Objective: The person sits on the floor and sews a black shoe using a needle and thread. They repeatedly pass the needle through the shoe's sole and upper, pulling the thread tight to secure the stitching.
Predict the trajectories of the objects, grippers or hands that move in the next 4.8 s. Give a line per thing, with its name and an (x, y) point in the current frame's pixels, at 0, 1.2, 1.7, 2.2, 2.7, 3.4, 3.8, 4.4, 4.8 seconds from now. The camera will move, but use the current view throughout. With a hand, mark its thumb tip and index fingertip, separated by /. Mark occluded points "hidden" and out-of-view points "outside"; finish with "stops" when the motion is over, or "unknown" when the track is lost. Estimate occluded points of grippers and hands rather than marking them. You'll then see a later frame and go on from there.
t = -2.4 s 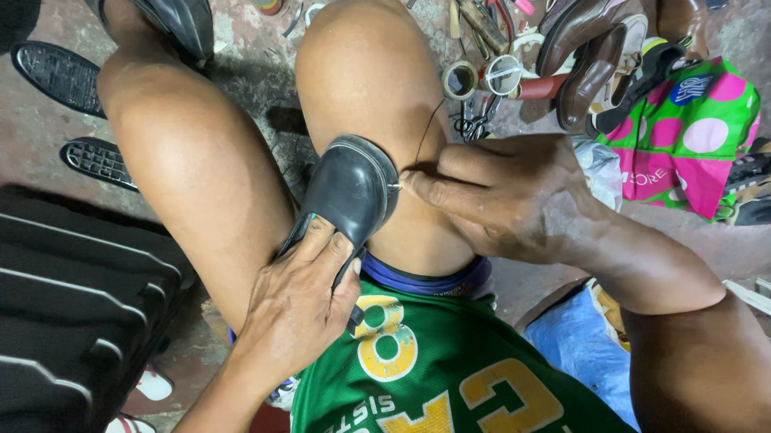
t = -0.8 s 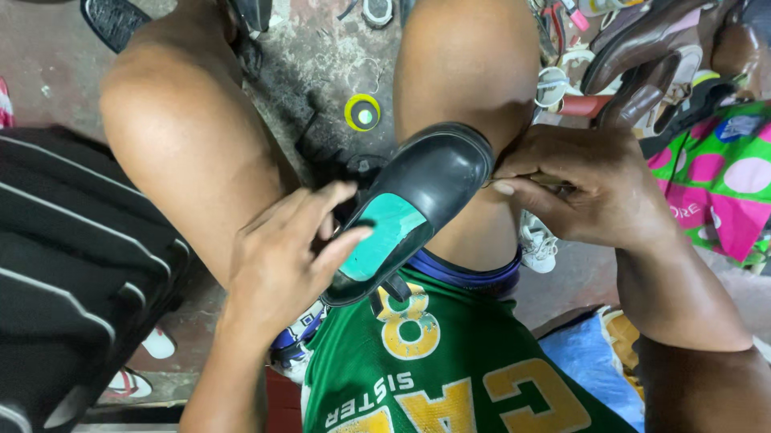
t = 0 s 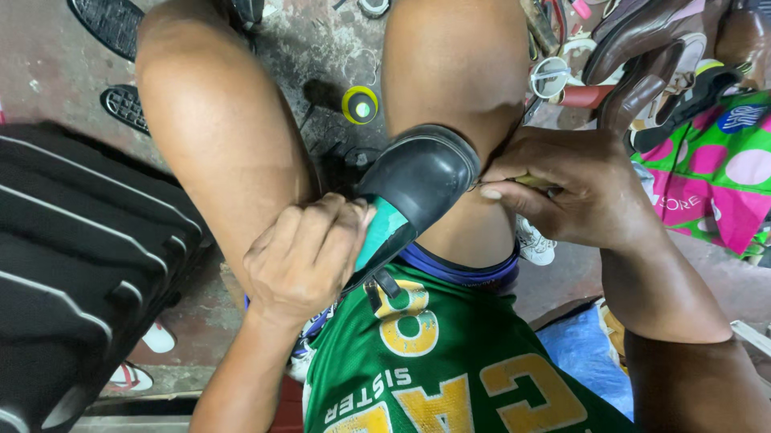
black shoe with teal insole: (400, 207) (382, 212) (387, 212) (383, 211) (382, 208) (385, 223) (400, 200) (451, 193) (423, 195)
wooden-handled sewing awl: (528, 183) (460, 204) (455, 206) (451, 209) (464, 200) (553, 164) (540, 201) (529, 202) (538, 239)
black thread: (512, 135) hidden hidden hidden hidden (468, 182) (474, 203) (478, 211) (478, 239)
left hand: (364, 210)/(348, 212) (392, 231)/(407, 226) (399, 235)/(410, 239) (392, 229)/(398, 244) (395, 233)/(403, 241) (356, 261)/(371, 226) (467, 242)/(462, 224) (459, 246)/(451, 178) (495, 244)/(525, 171)
right hand: (485, 191)/(487, 173) (506, 204)/(502, 200) (509, 210)/(507, 208) (477, 213)/(477, 211) (473, 215)/(499, 191) (504, 183)/(567, 166) (494, 225)/(557, 201) (488, 218)/(499, 207) (491, 248)/(500, 228)

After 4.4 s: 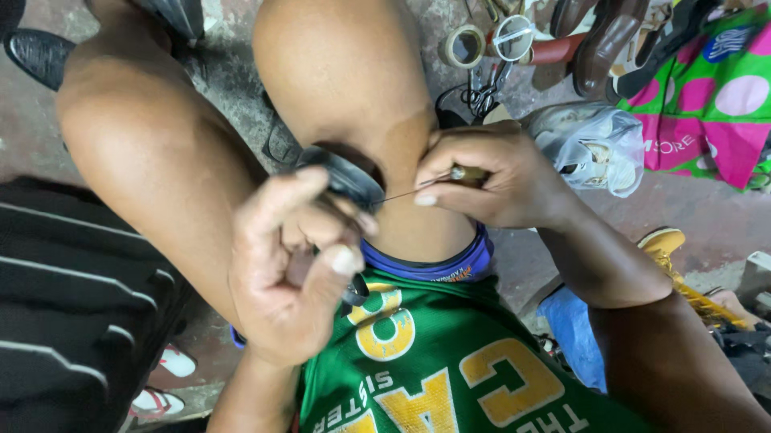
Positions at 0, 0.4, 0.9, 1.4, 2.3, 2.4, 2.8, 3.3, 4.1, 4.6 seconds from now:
black shoe with teal insole: (334, 190) (316, 196) (303, 203) (295, 189) (328, 209) (321, 207) (310, 208) (319, 207) (320, 216) (299, 209)
wooden-handled sewing awl: (458, 174) (459, 214) (653, 33) (414, 211) (420, 152) (412, 150) (393, 162) (422, 177) (445, 166) (356, 198)
black thread: (395, 197) (398, 227) (420, 191) (405, 218) (309, 212) (293, 224) (247, 254) (195, 237) (392, 184) (402, 121)
left hand: (358, 241)/(327, 176) (416, 228)/(404, 152) (425, 229)/(384, 152) (379, 234)/(352, 179) (273, 243)/(272, 248) (265, 248)/(255, 276) (138, 274)/(143, 300) (305, 231)/(269, 248) (304, 246)/(296, 249) (325, 241)/(303, 276)
right hand: (420, 199)/(429, 185) (414, 232)/(417, 211) (638, 22)/(658, 10) (434, 187)/(415, 148) (362, 186)/(365, 112) (356, 189)/(359, 111) (341, 191)/(338, 116) (397, 235)/(388, 117) (409, 183)/(420, 182) (304, 189)/(341, 194)

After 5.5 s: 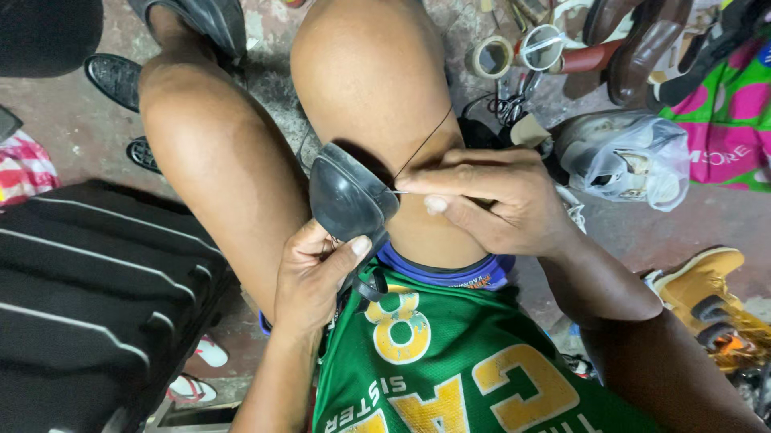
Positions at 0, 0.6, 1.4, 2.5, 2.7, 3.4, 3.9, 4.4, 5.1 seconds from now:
black shoe with teal insole: (352, 210) (347, 212) (345, 206) (339, 199) (363, 197) (394, 192) (363, 196) (344, 202) (349, 192)
wooden-handled sewing awl: (416, 194) (378, 194) (365, 179) (393, 155) (449, 150) (522, 145) (480, 177) (414, 188) (413, 188)
black thread: (424, 142) (424, 144) (425, 127) (249, 220) (217, 237) (337, 210) (440, 138) (438, 140) (422, 185)
left hand: (365, 245)/(366, 219) (359, 243)/(361, 213) (369, 242)/(370, 230) (309, 253)/(316, 237) (129, 255)/(139, 254) (297, 244)/(284, 238) (354, 223)/(367, 223) (357, 225)/(373, 215) (362, 220)/(366, 221)
right hand: (432, 201)/(410, 179) (421, 200)/(391, 182) (428, 198)/(383, 173) (406, 162)/(405, 153) (457, 153)/(451, 139) (489, 147)/(491, 140) (450, 189)/(438, 171) (444, 189)/(419, 184) (435, 195)/(416, 186)

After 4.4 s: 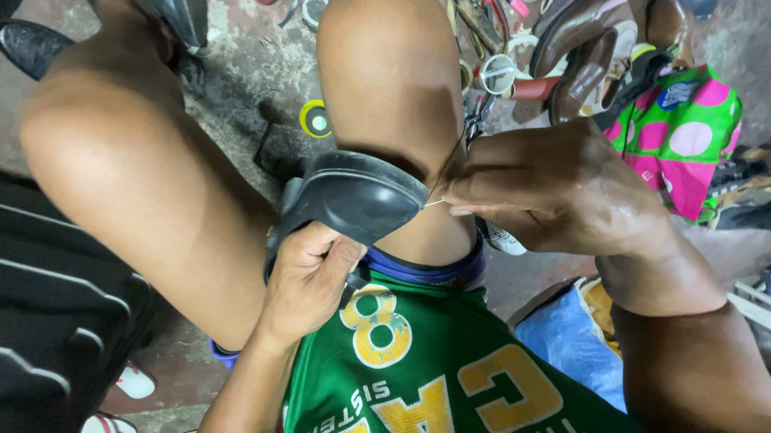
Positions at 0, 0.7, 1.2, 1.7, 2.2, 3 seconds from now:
black shoe with teal insole: (349, 210) (347, 201) (346, 199) (348, 194) (345, 194) (346, 213)
wooden-handled sewing awl: (441, 202) (428, 201) (420, 200) (420, 194) (456, 195) (510, 195)
black thread: (451, 156) (423, 199) (418, 198) hidden hidden (461, 183)
left hand: (363, 236)/(377, 226) (361, 230)/(362, 232) (357, 228)/(358, 241) (354, 233)/(358, 235) (347, 226)/(359, 230) (444, 220)/(439, 207)
right hand: (469, 205)/(451, 198) (449, 210)/(434, 200) (432, 209)/(434, 195) (444, 202)/(442, 178) (419, 193)/(490, 169) (463, 212)/(524, 191)

